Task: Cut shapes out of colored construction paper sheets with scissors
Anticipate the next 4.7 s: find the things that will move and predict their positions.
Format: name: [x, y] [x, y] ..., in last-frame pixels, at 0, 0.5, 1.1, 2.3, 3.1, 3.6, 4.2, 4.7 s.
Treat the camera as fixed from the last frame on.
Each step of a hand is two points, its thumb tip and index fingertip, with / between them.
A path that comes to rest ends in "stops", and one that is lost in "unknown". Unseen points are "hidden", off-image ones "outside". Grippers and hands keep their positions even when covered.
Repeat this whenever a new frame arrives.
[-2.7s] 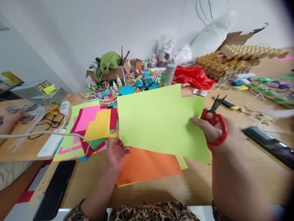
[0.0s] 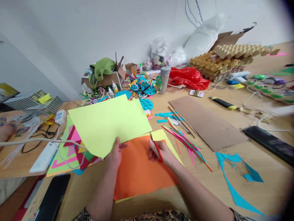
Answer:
lime green paper sheet: [112, 125] [125, 126] [129, 127] [114, 124] [113, 125] [116, 125] stops
red-handled scissors: [155, 147] [172, 132] [175, 133] [156, 146] [155, 147] [157, 146] stops
left hand: [120, 137]/[121, 136] [127, 143]/[123, 135] [128, 143]/[126, 139] [121, 139]/[121, 138] [122, 139]/[119, 139] [124, 139]/[120, 135] stops
right hand: [148, 140]/[150, 153] [163, 131]/[164, 130] [168, 129]/[168, 139] [149, 140]/[152, 154] stops

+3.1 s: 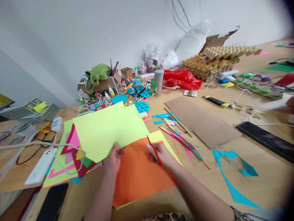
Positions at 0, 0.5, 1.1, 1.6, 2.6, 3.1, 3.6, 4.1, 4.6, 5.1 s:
left hand: [119, 142]/[117, 143] [121, 143]/[118, 139] [122, 143]/[119, 141] [122, 143]/[119, 140] [122, 143]/[118, 138] stops

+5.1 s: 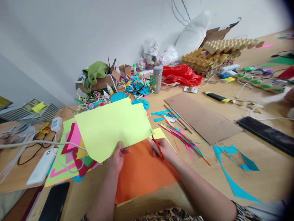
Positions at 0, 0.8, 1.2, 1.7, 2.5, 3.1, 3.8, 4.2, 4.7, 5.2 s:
right hand: [146, 140]/[153, 152] [147, 140]/[153, 151] [149, 139]/[152, 153] [148, 139]/[152, 153] [148, 139]/[154, 151] [149, 137]/[153, 150] [149, 138]/[154, 151] [148, 139]/[154, 151] [150, 138]/[153, 152] [151, 136]/[153, 150]

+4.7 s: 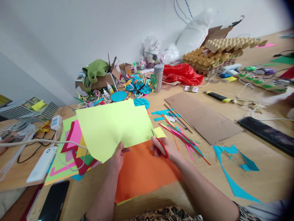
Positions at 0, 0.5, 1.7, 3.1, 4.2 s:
left hand: [124, 142]/[116, 133] [124, 142]/[117, 133] [121, 140]/[117, 134] [127, 143]/[126, 139] [128, 143]/[125, 140]
right hand: [150, 137]/[153, 152] [151, 136]/[153, 150] [153, 144]/[158, 156] [152, 138]/[156, 149] [151, 137]/[157, 149]

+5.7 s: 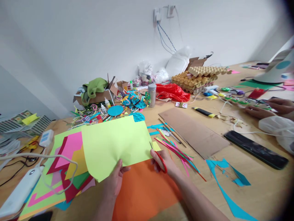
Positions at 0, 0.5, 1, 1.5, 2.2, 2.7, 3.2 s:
lime green paper sheet: [118, 144] [121, 146] [121, 146] stops

